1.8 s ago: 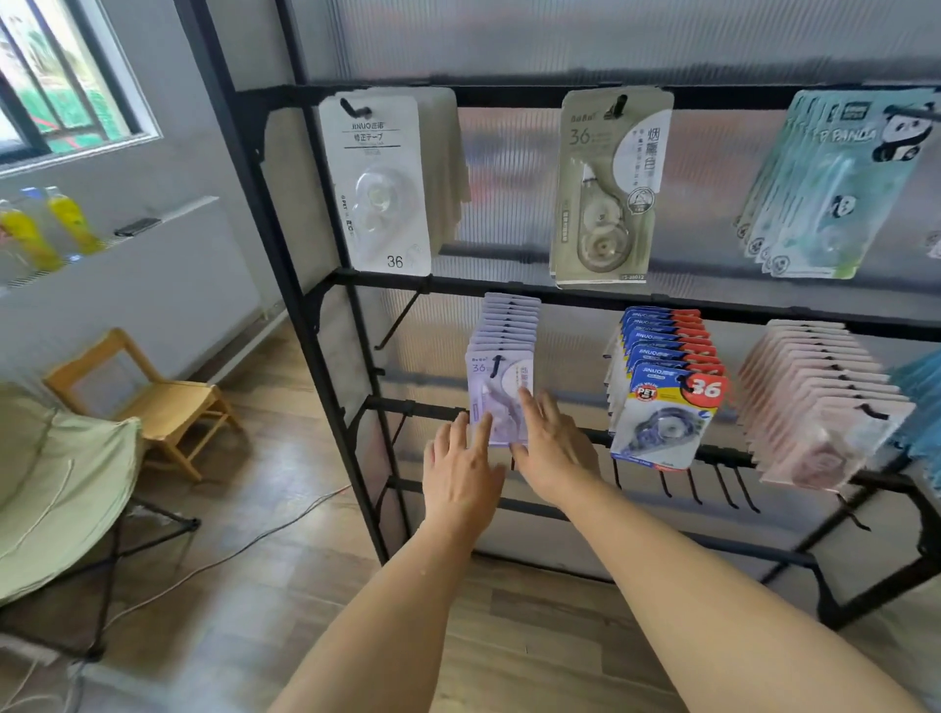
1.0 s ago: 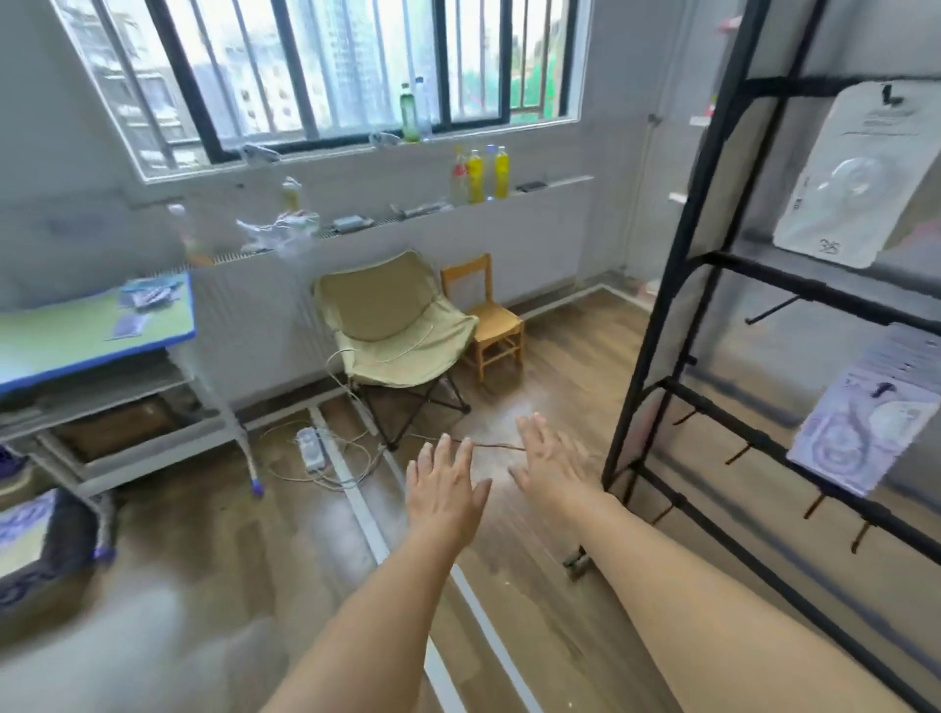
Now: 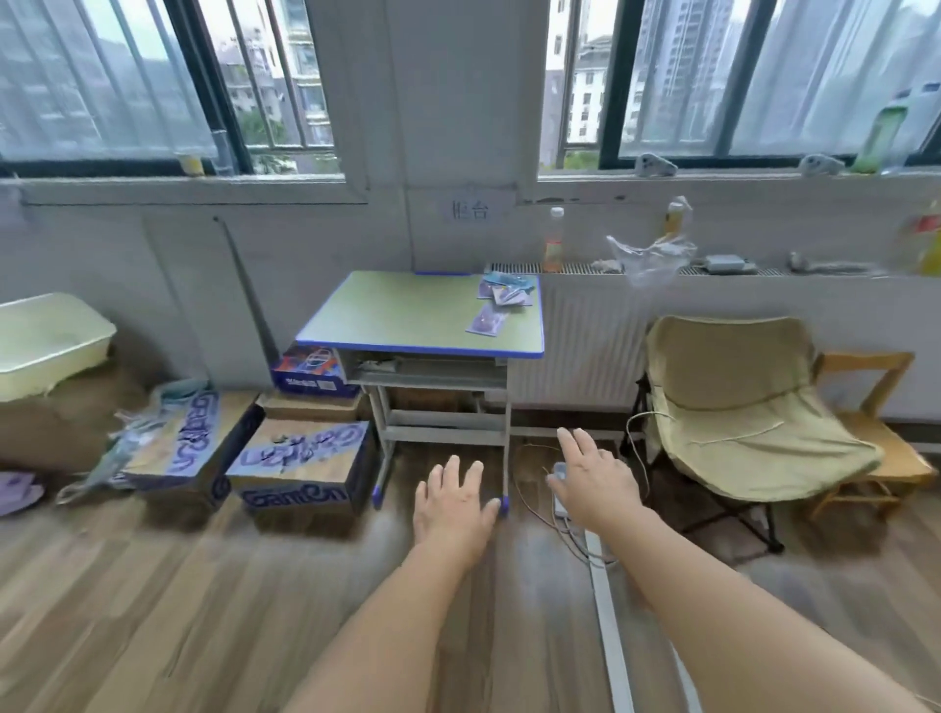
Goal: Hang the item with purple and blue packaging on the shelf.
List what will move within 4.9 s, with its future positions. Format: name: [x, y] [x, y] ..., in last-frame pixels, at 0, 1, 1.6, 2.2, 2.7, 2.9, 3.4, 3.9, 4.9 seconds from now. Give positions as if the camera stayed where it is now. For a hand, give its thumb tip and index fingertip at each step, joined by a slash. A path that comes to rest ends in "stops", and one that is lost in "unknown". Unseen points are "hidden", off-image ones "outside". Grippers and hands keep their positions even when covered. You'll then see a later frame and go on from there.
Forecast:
purple correction tape pack: [488, 320] [488, 320] [488, 320] [478, 320] [471, 320] [471, 322] [454, 315] [483, 307] [594, 385]
red, blue and white 36 correction tape pack: [510, 295] [510, 295] [510, 295] [502, 292] [501, 307] [498, 308] [486, 309] [519, 316] [607, 450]
left hand: [494, 491]/[475, 453] [461, 325]/[458, 311] [487, 320]/[492, 311] [469, 337]/[478, 317] [473, 322]/[474, 305] [472, 322]/[475, 306] [457, 318]/[457, 301] [484, 311]/[485, 292] [567, 393]/[604, 377]
right hand: [547, 470]/[561, 423] [489, 318]/[502, 304] [498, 297]/[508, 287] [493, 289]/[505, 282] [494, 301]/[507, 295] [490, 300]/[503, 300] [476, 303]/[490, 299] [506, 313]/[529, 302] [585, 421]/[634, 432]

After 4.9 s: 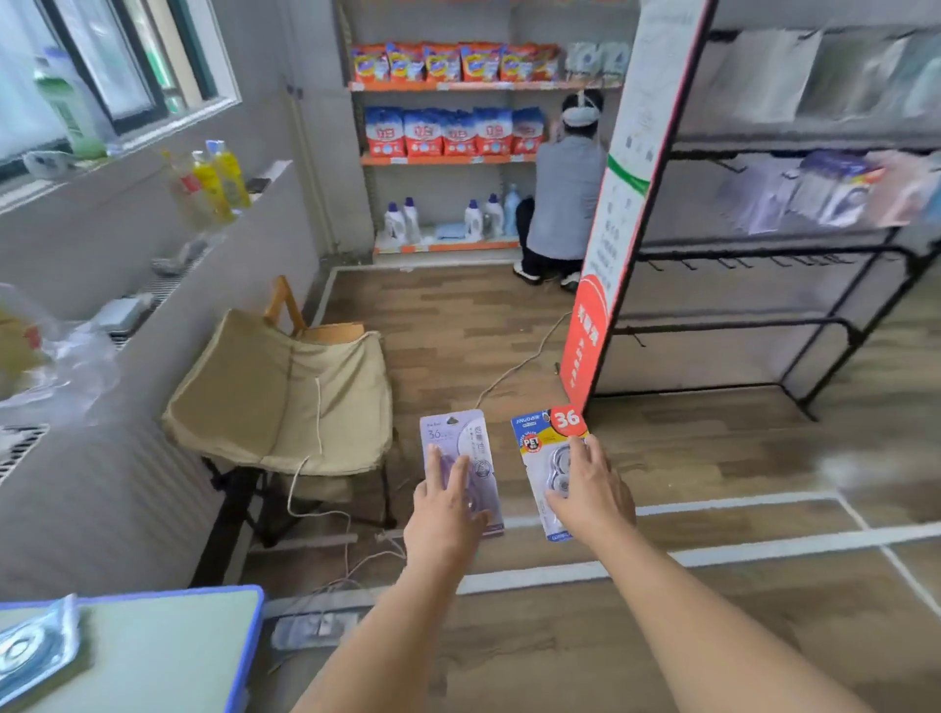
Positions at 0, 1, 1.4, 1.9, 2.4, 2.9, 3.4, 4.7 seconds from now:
purple correction tape pack: [462, 472] [826, 375] [824, 327] [841, 275] [826, 237] [800, 220] [802, 225] [755, 225]
red, blue and white 36 correction tape pack: [557, 472] [923, 397] [916, 348] [921, 278] [889, 220] [864, 204] [856, 205] [853, 204]
left hand: [485, 506]/[468, 453] [863, 395]/[854, 352] [854, 337]/[850, 300] [877, 277]/[869, 252] [862, 237]/[853, 210] [836, 217]/[826, 193] [843, 220]/[831, 195] [811, 223]/[795, 199]
right hand: [548, 483]/[573, 430] [918, 399]/outside [908, 348]/outside [921, 277]/outside [890, 220]/[914, 194] [858, 215]/[877, 191] [856, 214]/[868, 188] [798, 203]/[797, 181]

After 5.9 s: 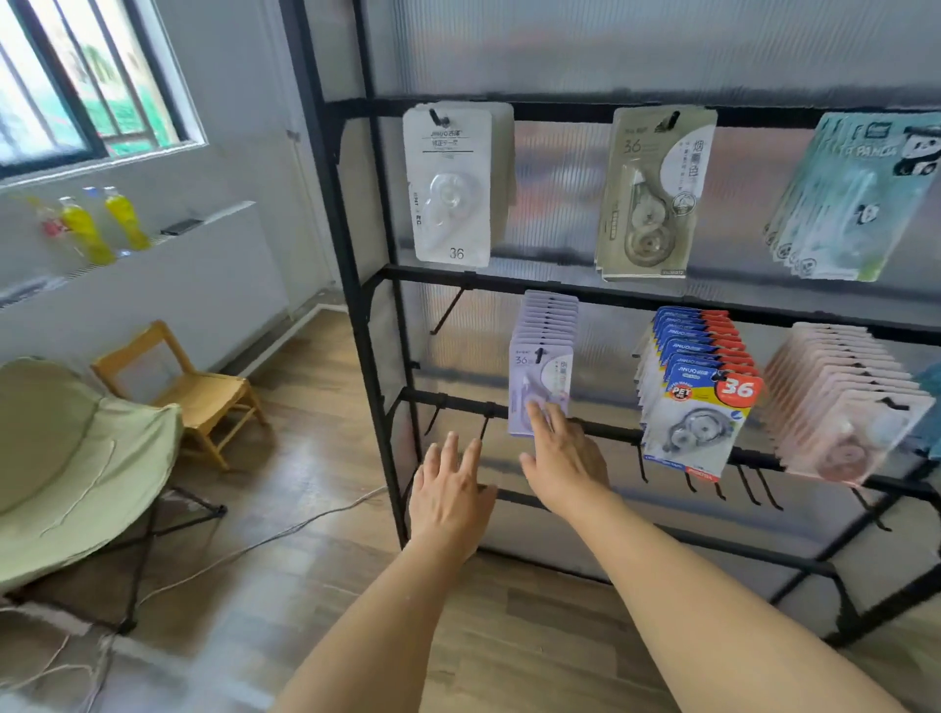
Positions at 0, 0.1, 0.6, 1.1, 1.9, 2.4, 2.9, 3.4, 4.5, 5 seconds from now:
left hand: [491, 477]/[473, 428] [458, 494]/[438, 445] [108, 634]/[53, 591] outside outside outside outside outside outside outside
right hand: [521, 445]/[533, 391] [492, 463]/[500, 406] [162, 584]/[160, 516] outside outside outside outside outside outside outside

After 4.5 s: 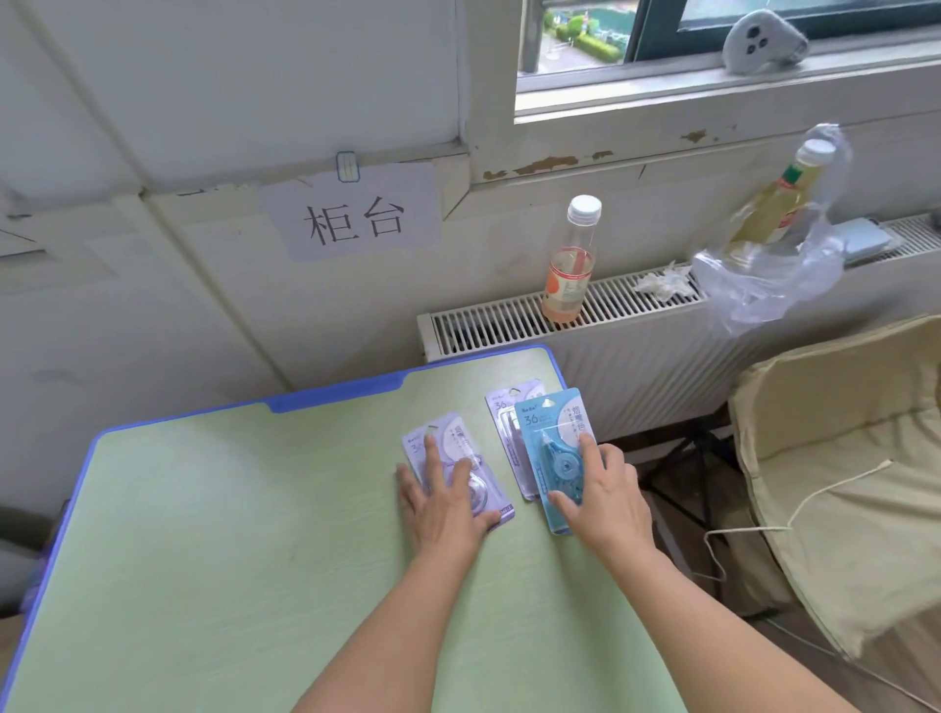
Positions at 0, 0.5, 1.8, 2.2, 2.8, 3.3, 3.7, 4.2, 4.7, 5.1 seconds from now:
light blue correction tape pack: [562, 457] [561, 491] hidden hidden hidden hidden hidden hidden hidden hidden
purple correction tape pack: [457, 472] [490, 541] hidden hidden hidden hidden hidden hidden hidden hidden
left hand: [498, 504]/[469, 454] [521, 584]/[489, 505] unknown
right hand: [548, 485]/[584, 428] [550, 526]/[584, 461] unknown

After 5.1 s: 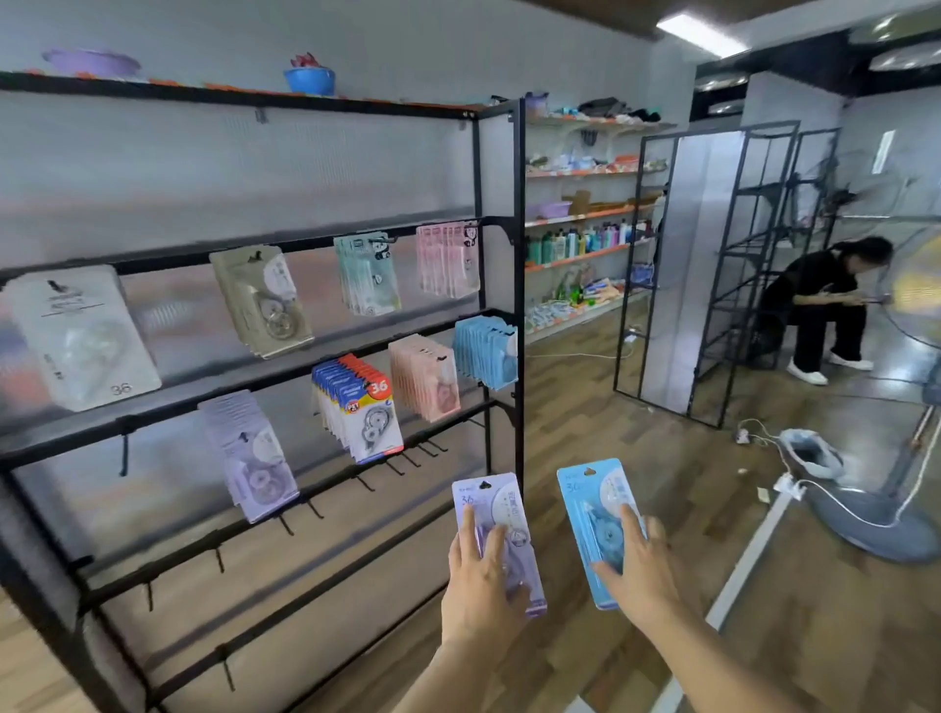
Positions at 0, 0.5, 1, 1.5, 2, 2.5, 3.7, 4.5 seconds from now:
light blue correction tape pack: [603, 529] [566, 423] [535, 389] [516, 379] [505, 379] [501, 370] [501, 370] hidden
purple correction tape pack: [497, 544] [498, 414] [498, 382] [504, 366] [499, 369] [486, 386] [260, 455] [256, 446]
left hand: [520, 579]/[507, 521] [518, 437]/[501, 403] [515, 402]/[497, 375] [518, 383]/[499, 364] [512, 388]/[494, 366] [502, 409]/[479, 384] [299, 489]/[262, 454] [282, 481]/[249, 447]
right hand: [588, 549]/[620, 497] [557, 419]/[570, 383] [535, 380]/[543, 350] [525, 367]/[530, 340] [514, 368]/[518, 341] [504, 406]/[500, 384] [275, 467]/[270, 434] [271, 463]/[263, 427]

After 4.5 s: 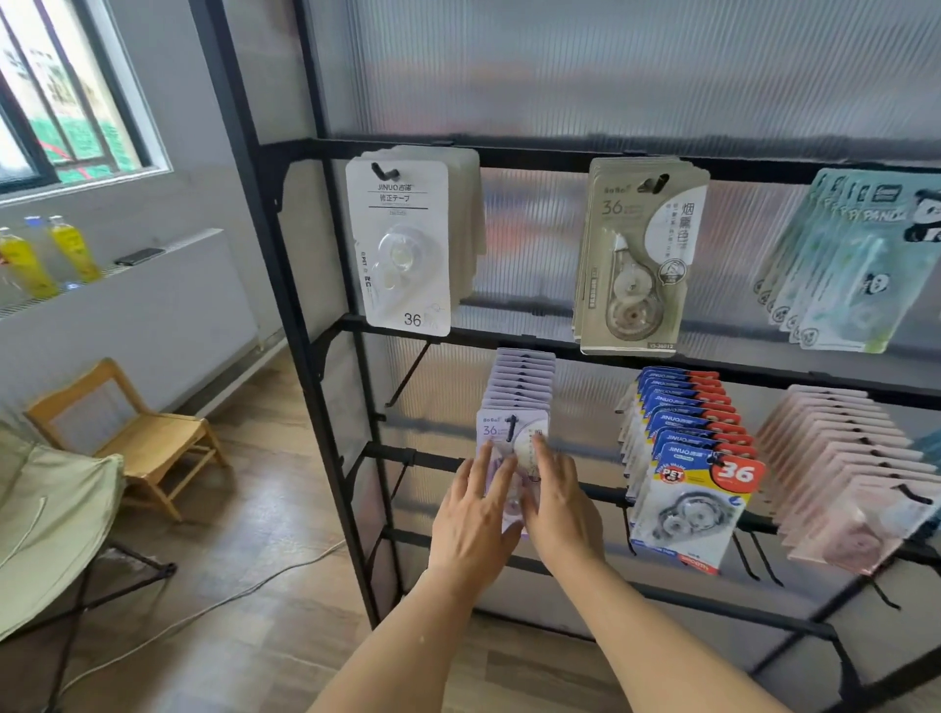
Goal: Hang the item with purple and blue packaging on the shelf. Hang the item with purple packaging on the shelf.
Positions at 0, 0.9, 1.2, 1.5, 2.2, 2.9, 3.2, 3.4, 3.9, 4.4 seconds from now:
purple correction tape pack: [512, 460] [518, 505] hidden hidden hidden hidden hidden hidden hidden hidden
left hand: [522, 512]/[509, 444] outside/[191, 698] outside unknown
right hand: [522, 478]/[538, 426] outside/[290, 613] outside outside outside outside outside outside outside outside

